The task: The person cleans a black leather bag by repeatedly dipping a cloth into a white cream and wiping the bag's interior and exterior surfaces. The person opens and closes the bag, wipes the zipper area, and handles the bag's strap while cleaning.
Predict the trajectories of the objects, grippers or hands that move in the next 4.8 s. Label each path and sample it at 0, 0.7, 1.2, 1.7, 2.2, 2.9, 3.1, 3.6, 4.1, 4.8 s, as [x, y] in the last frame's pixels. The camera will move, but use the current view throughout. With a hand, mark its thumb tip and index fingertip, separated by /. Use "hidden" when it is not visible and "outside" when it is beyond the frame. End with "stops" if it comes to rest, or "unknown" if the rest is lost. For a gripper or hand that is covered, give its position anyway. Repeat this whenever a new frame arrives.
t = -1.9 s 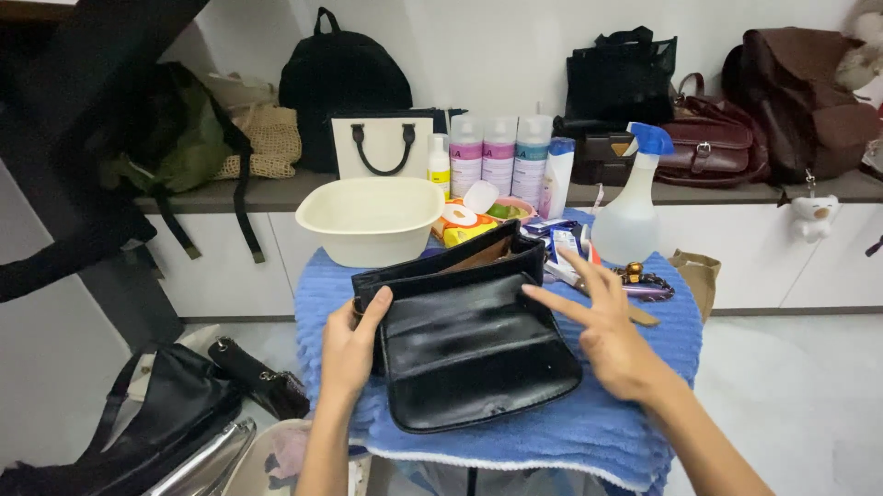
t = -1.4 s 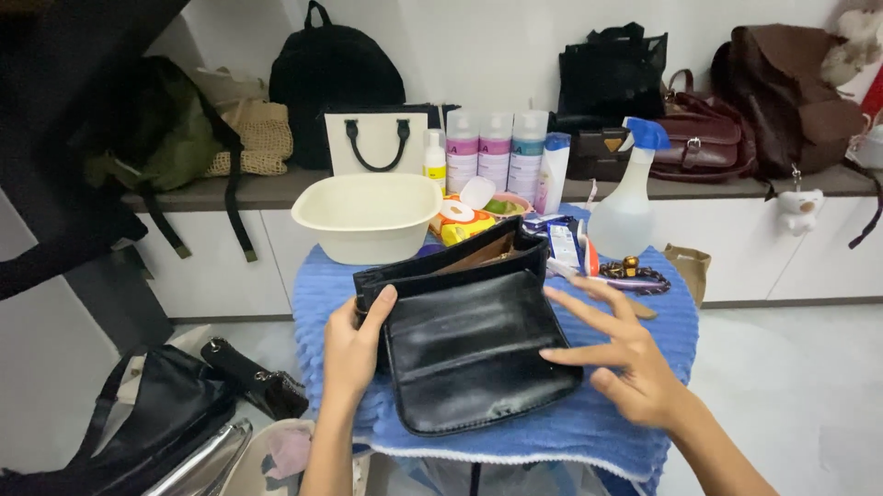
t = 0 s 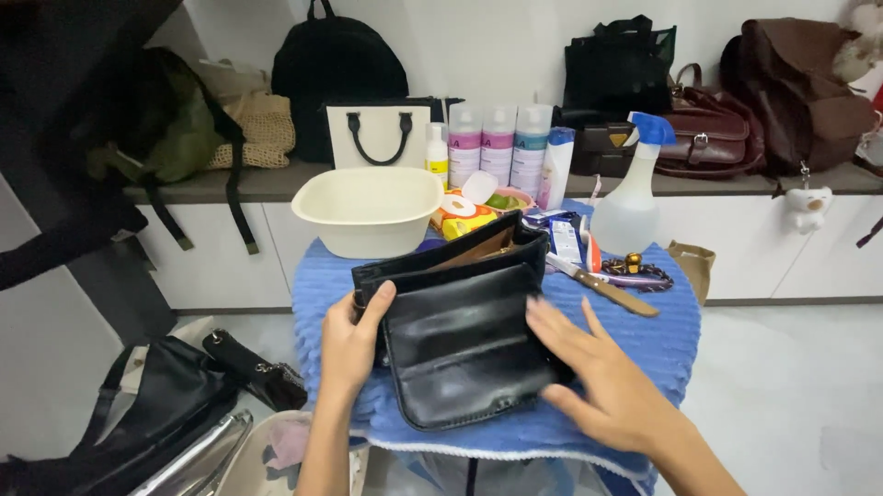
right hand: [543, 388]/[522, 315] [653, 363]/[620, 335] [506, 451]/[518, 354] [537, 435]/[545, 343] [525, 489]/[504, 374] [479, 350]/[509, 274] [498, 405]/[504, 312] [495, 387]/[501, 309] [488, 405]/[476, 347] [445, 391]/[467, 300]

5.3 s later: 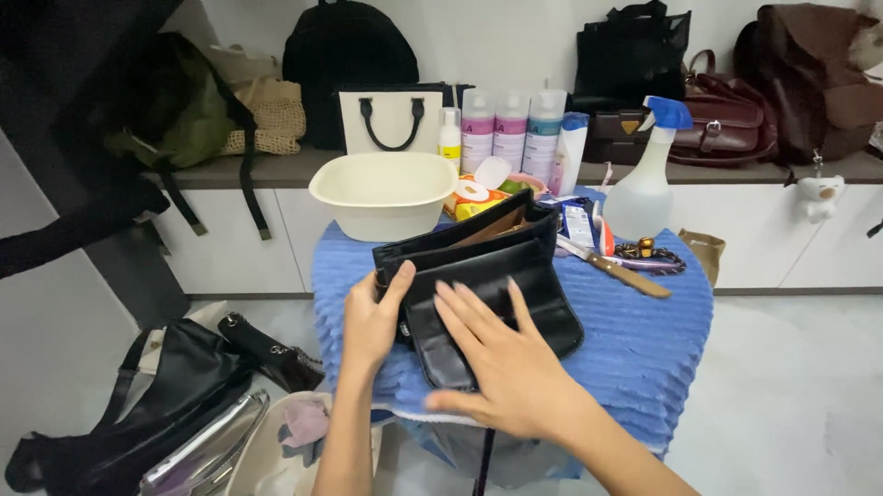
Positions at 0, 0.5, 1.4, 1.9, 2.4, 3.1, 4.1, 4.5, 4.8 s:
black leather flap bag: [476, 291] [474, 287] [476, 293] [478, 293] [483, 296] [484, 299] stops
left hand: [409, 264]/[405, 295] [403, 264]/[402, 292] [406, 271]/[409, 291] [409, 275]/[412, 291] [413, 277]/[421, 285] [414, 279]/[393, 303] [413, 279]/[412, 295] [414, 283]/[401, 305] [414, 282]/[399, 304]
right hand: [424, 404]/[437, 299] [404, 396]/[417, 280] [449, 384]/[458, 274] [434, 420]/[441, 306] [417, 416]/[428, 306] [469, 429]/[460, 413] [527, 359]/[494, 356] [507, 436]/[509, 426] [451, 477]/[441, 371]

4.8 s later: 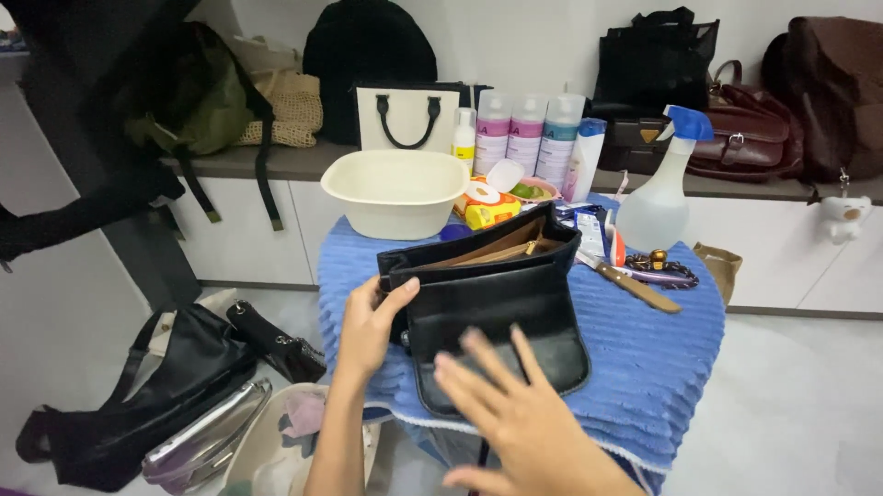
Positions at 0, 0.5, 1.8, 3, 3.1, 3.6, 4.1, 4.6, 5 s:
left hand: [415, 282]/[398, 303] [408, 265]/[413, 288] [405, 271]/[396, 303] [413, 271]/[409, 297] [414, 271]/[405, 302] [416, 271]/[409, 300] [419, 274]/[411, 299] stops
right hand: [439, 482]/[436, 374] [592, 222]/[589, 209] [551, 249]/[539, 202] [549, 406]/[549, 337] [519, 427]/[535, 343] [479, 443]/[524, 358] [510, 418]/[543, 348] [446, 482]/[465, 385] [436, 485]/[434, 400]

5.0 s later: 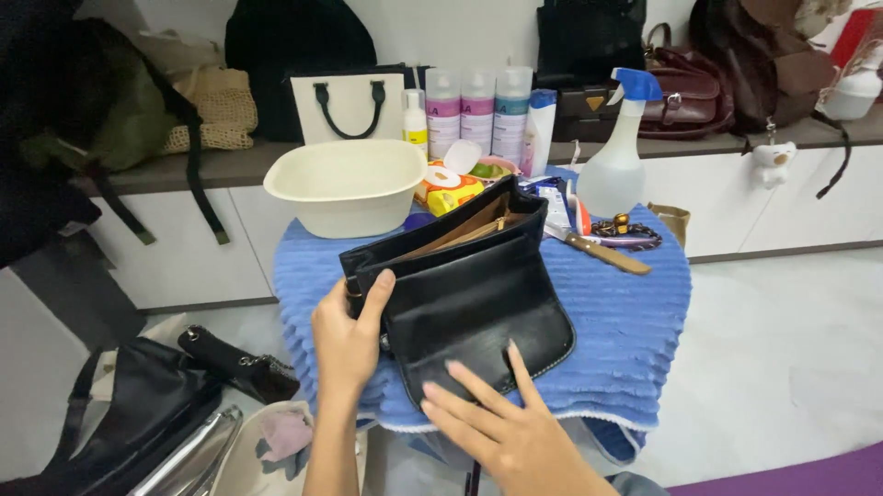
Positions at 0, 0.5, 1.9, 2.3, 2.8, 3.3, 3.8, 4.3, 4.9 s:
right hand: [435, 494]/[420, 405] [425, 443]/[444, 369] [462, 344]/[528, 287] [440, 401]/[485, 311] [506, 241]/[507, 230] [572, 296]/[547, 282] [494, 418]/[531, 345] [458, 442]/[481, 360] [524, 449]/[570, 378]

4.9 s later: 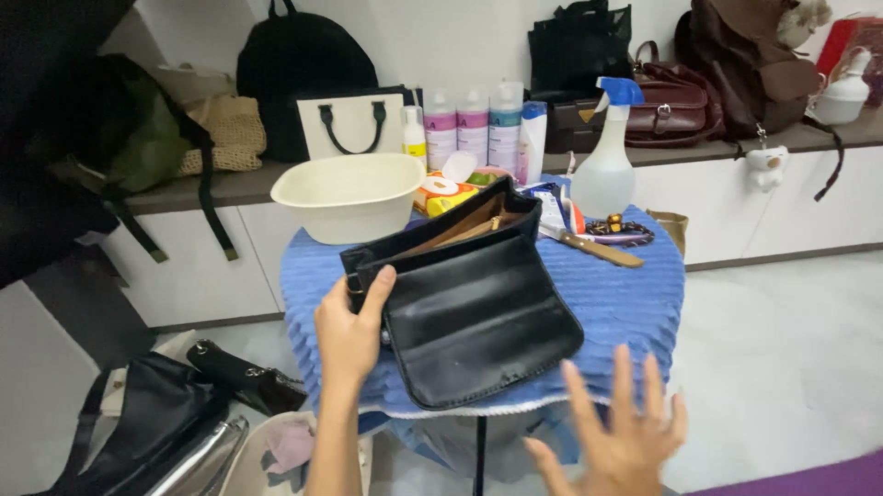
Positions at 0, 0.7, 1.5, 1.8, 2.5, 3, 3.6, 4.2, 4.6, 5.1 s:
left hand: [387, 271]/[384, 296] [388, 271]/[381, 301] [389, 272]/[382, 298] [391, 272]/[385, 295] [392, 275]/[385, 298] [386, 273]/[380, 301] [380, 272]/[377, 303] [377, 270]/[370, 305] [376, 270]/[360, 311] [379, 272]/[361, 315]
right hand: [525, 440]/[568, 366] [448, 478]/[446, 386] [519, 324]/[571, 281] [626, 355]/[618, 343] [458, 443]/[462, 422] [410, 424]/[387, 314] [432, 442]/[384, 330] [431, 381]/[397, 294] [448, 393]/[420, 286] [461, 376]/[454, 273]

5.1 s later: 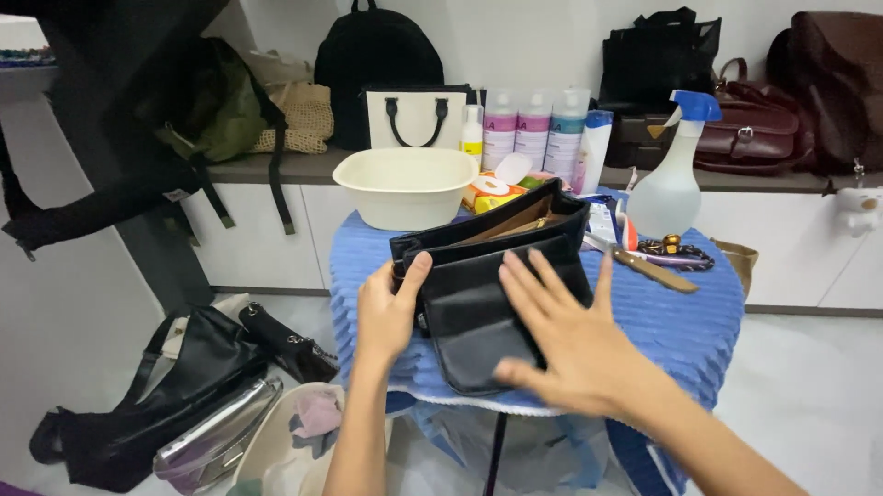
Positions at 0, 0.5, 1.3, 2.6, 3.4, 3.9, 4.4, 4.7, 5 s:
left hand: [426, 256]/[403, 295] [429, 257]/[408, 296] [428, 257]/[409, 295] [427, 259]/[409, 296] [426, 258]/[420, 289] [430, 261]/[419, 297] [423, 260]/[409, 298] stops
right hand: [492, 369]/[499, 266] [549, 421]/[498, 335] [553, 417]/[572, 312] [433, 482]/[425, 365] [428, 411]/[461, 296] [519, 421]/[539, 324] [394, 433]/[426, 318] [453, 468]/[454, 374] [471, 403]/[470, 363]

